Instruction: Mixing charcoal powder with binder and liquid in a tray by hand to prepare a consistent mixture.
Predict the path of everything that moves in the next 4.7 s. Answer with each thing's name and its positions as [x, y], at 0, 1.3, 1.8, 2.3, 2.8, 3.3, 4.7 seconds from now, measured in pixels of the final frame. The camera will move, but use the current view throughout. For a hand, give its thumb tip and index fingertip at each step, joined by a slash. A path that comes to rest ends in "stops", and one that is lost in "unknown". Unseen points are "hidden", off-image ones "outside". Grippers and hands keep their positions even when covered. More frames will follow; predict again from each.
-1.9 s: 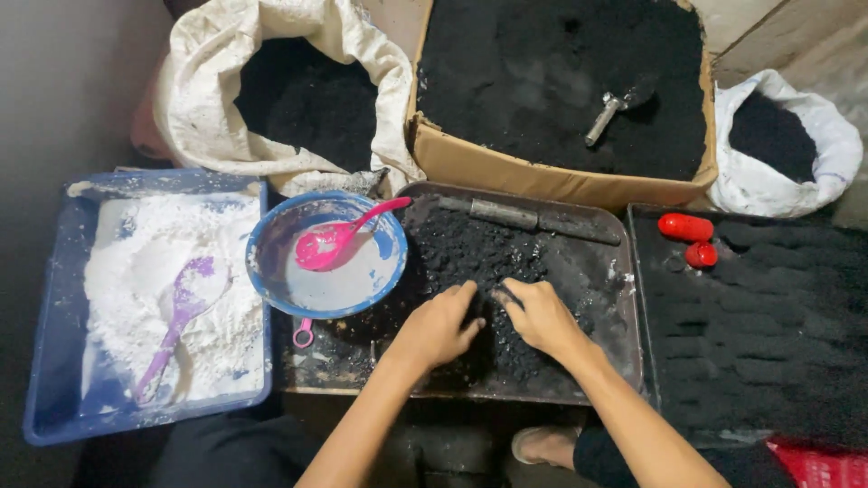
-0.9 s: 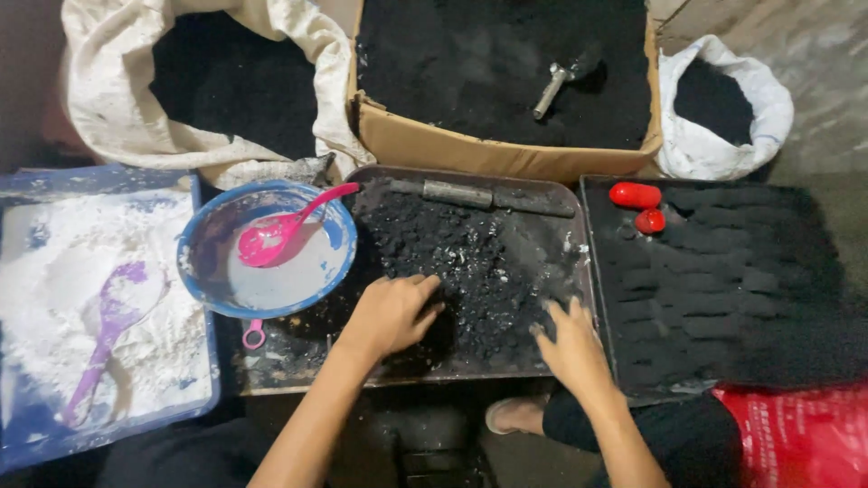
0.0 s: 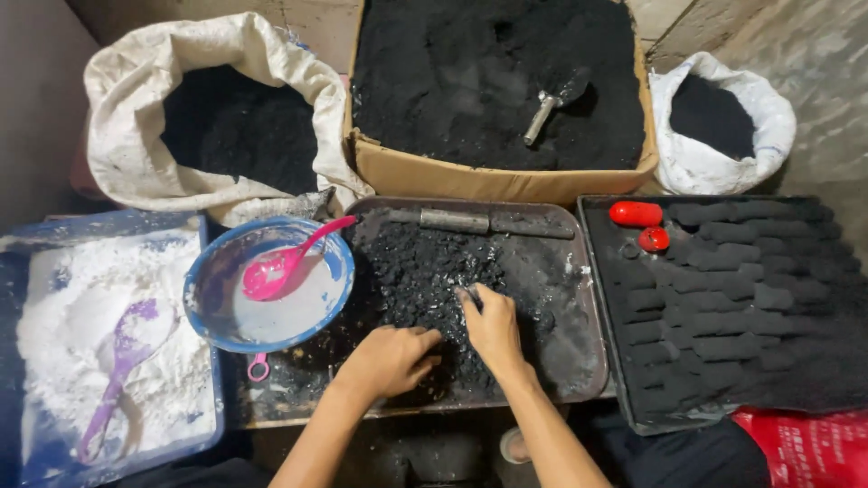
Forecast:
left hand: [430, 366]/[437, 339] [425, 359]/[439, 323] [416, 349]/[418, 324] [426, 341]/[426, 323] [424, 331]/[422, 314] [421, 328]/[415, 313] [424, 349]/[421, 325]
right hand: [463, 296]/[464, 309] [456, 305]/[467, 310] [466, 310]/[455, 298] [462, 293]/[457, 280] [455, 288]/[467, 297] [422, 299]/[430, 246] [443, 313]/[444, 295]

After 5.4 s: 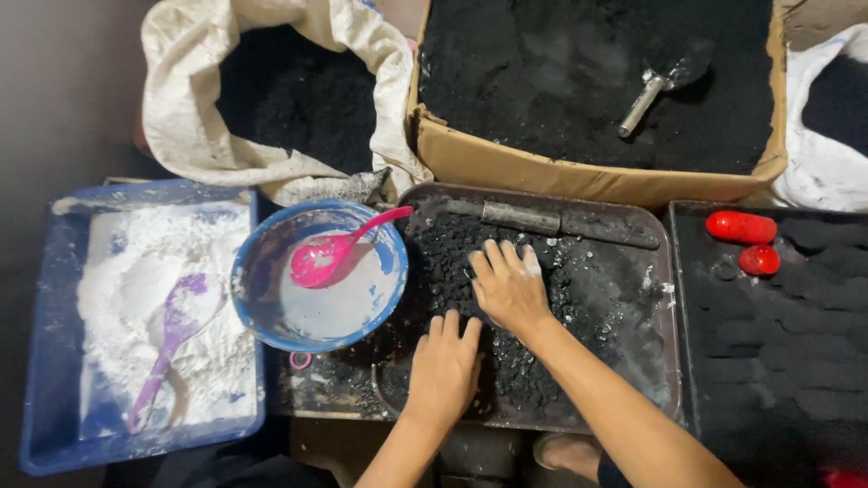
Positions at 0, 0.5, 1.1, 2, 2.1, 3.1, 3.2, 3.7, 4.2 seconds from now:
right hand: [475, 277]/[477, 258] [484, 245]/[492, 214] [525, 294]/[541, 275] [509, 285]/[529, 281] [510, 286]/[529, 290] [505, 266]/[520, 259] [505, 262]/[519, 254] [520, 342]/[523, 305] [510, 338]/[507, 320]

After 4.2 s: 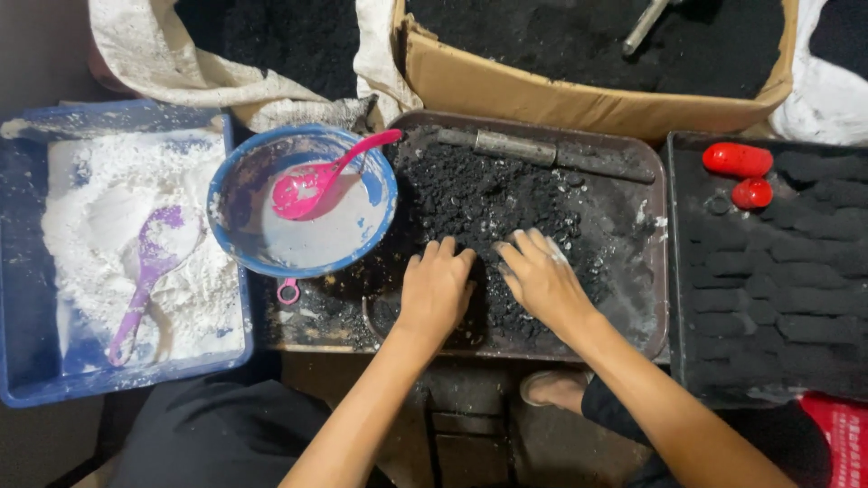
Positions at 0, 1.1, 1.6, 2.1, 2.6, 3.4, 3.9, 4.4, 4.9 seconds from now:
left hand: [467, 288]/[468, 259] [462, 275]/[460, 260] [446, 266]/[462, 242] [469, 271]/[462, 257] [465, 271]/[466, 251] [472, 272]/[465, 246] [472, 274]/[465, 250] [473, 273]/[465, 252] [479, 275]/[474, 249]
right hand: [503, 271]/[501, 253] [529, 289]/[553, 237] [543, 260]/[547, 240] [542, 245]/[545, 240] [534, 234]/[529, 231] [549, 313]/[584, 261] [541, 302]/[583, 244] [542, 301]/[582, 245] [542, 301]/[571, 263]

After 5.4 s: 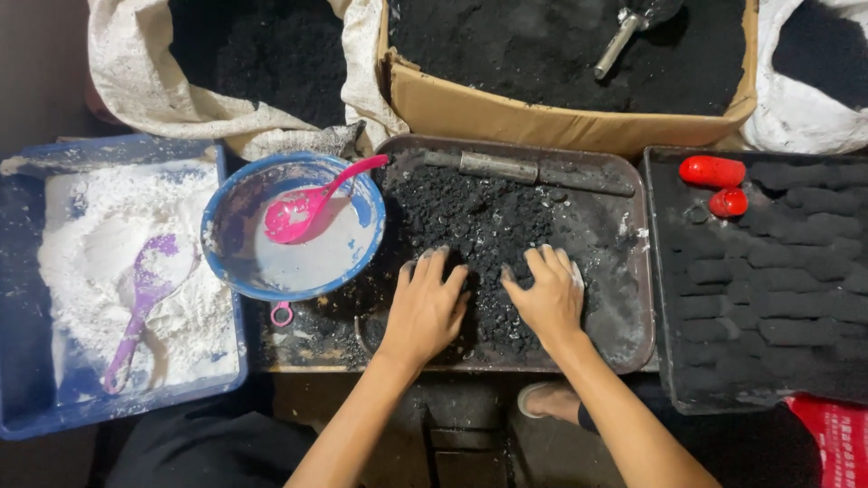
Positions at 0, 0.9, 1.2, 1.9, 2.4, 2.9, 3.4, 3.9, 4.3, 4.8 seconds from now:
left hand: [465, 297]/[461, 274] [469, 299]/[463, 289] [468, 296]/[462, 286] [469, 299]/[463, 286] [465, 299]/[463, 284] [466, 298]/[462, 285] [468, 299]/[461, 284] [466, 300]/[464, 283] [450, 343]/[457, 278] [431, 272]/[437, 271]
right hand: [503, 274]/[526, 266] [503, 272]/[518, 273] [503, 238]/[517, 243] [547, 295]/[541, 260] [564, 308]/[566, 270] [561, 316]/[568, 278] [522, 269]/[521, 254] [503, 253]/[502, 237] [456, 265]/[445, 241] [528, 280]/[537, 246]

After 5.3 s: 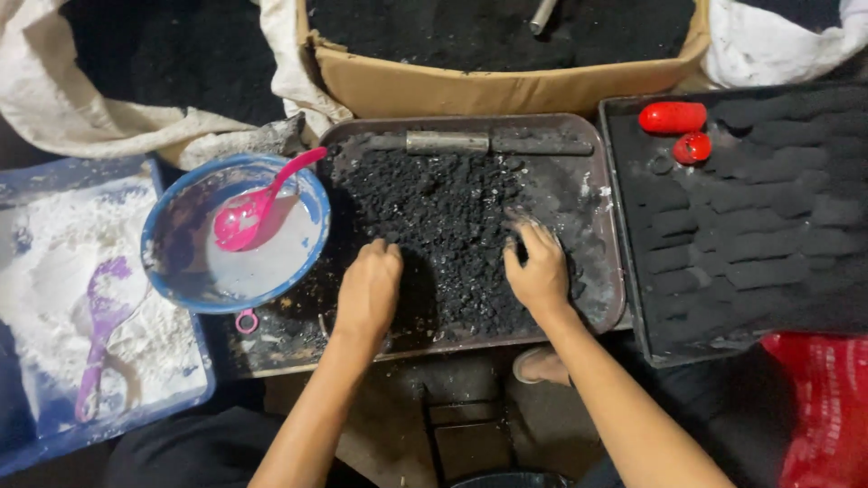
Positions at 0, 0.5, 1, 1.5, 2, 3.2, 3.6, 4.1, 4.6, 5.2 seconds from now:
left hand: [390, 264]/[388, 262] [416, 260]/[403, 259] [395, 334]/[369, 297] [374, 337]/[368, 309] [390, 307]/[381, 288] [423, 254]/[410, 267] [413, 314]/[378, 311] [407, 337]/[389, 334] [415, 255]/[405, 267] [424, 258]/[411, 260]

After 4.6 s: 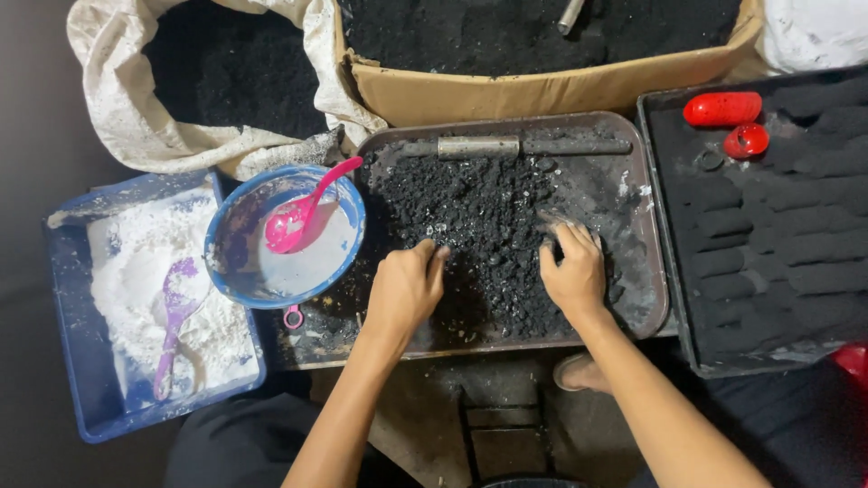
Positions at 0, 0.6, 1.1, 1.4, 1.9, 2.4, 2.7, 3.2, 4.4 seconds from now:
left hand: [443, 256]/[435, 267] [453, 259]/[441, 261] [474, 348]/[441, 313] [486, 354]/[458, 324] [471, 339]/[472, 336] [468, 334]/[473, 336] [477, 331]/[480, 331] [441, 251]/[433, 252] [420, 297]/[419, 236]

